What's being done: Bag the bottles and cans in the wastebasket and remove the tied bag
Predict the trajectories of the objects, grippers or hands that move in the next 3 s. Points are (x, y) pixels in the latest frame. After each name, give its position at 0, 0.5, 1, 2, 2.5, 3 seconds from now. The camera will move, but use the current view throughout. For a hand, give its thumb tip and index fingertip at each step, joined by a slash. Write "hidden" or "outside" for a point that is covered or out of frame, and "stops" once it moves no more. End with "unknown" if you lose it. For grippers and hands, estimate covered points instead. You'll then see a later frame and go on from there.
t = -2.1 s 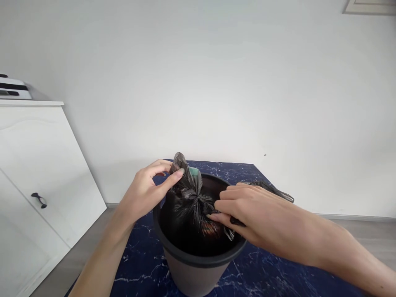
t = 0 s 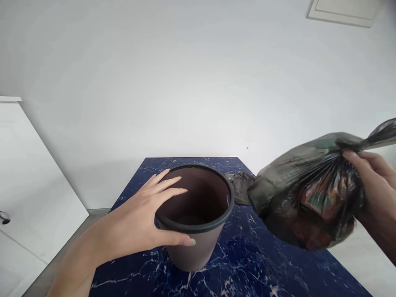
tied black trash bag full of bottles and cans: (311, 194) (298, 230) (292, 226) stops
brown wastebasket with dark rim: (194, 218) (192, 200) (193, 194) (191, 191) (188, 189) (188, 189)
empty black bin liner: (241, 186) (241, 186) (241, 186) (245, 186) (245, 184) (219, 145)
left hand: (184, 241)/(189, 190) (200, 206)/(186, 178) (205, 198)/(188, 174) (203, 195)/(195, 177) (196, 182)/(193, 163) (184, 173)/(180, 157)
right hand: (339, 156)/(344, 158) (311, 198)/(312, 206) (316, 202)/(316, 210) (219, 189)/(224, 189) (220, 180)/(226, 176) (245, 140)/(229, 136)

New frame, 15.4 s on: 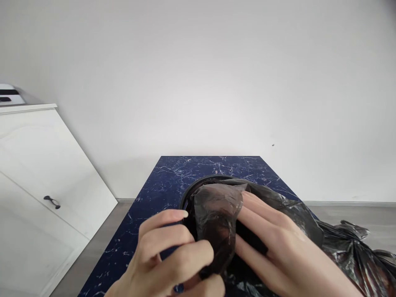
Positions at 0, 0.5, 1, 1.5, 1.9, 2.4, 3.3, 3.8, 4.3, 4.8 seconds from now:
brown wastebasket with dark rim: (226, 243) (226, 243) (226, 243) (226, 243) (226, 243) (226, 243) (233, 236) (234, 192) (270, 177) (276, 175)
empty black bin liner: (235, 231) (229, 234) (227, 234) (226, 234) (228, 229) (228, 235) (232, 233) (234, 189) (269, 172) (276, 171)
left hand: (192, 253)/(218, 279) (149, 205)/(161, 200) (174, 182)/(168, 196) (169, 175)/(156, 194) (172, 176)/(163, 192) unknown
right hand: (227, 228)/(207, 216) (236, 182)/(228, 175) (256, 195)/(253, 176) (253, 198)/(256, 169) (252, 166)/(257, 181) (242, 180)/(245, 180) (251, 291)/(233, 248) (238, 194)/(239, 192) (273, 172)/(275, 166) (268, 169)/(317, 156)

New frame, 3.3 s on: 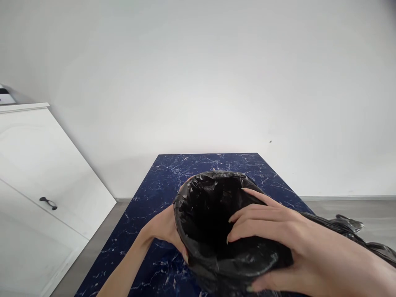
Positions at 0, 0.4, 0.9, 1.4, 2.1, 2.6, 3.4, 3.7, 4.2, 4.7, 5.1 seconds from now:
brown wastebasket with dark rim: (228, 234) (230, 190) (265, 173) (271, 172) stops
empty black bin liner: (228, 231) (230, 187) (265, 169) (271, 167) (275, 168) stops
left hand: (187, 262)/(198, 186) (202, 227)/(191, 188) (199, 214)/(196, 195) (198, 213)/(196, 196) (179, 191)/(197, 191) (192, 198)/(204, 199) stops
right hand: (245, 290)/(227, 247) (234, 191)/(235, 189) (269, 169)/(270, 163) (264, 165)/(312, 152) (188, 200)/(187, 186) (184, 211)/(180, 206) (184, 211)/(180, 208) (184, 211)/(181, 208) (184, 210)/(181, 207) (184, 210)/(181, 201) (184, 212)/(177, 203)

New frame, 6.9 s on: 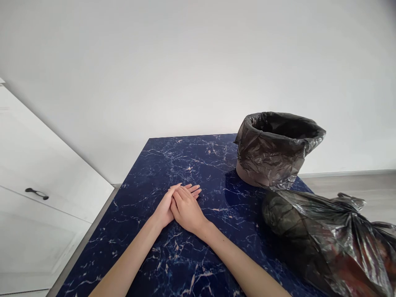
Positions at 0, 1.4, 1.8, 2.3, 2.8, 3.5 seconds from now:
right hand: (173, 199)/(166, 197) (173, 198)/(167, 197) (173, 197)/(166, 196) (180, 192)/(176, 187) (179, 193)/(177, 187) (177, 196)/(175, 187)

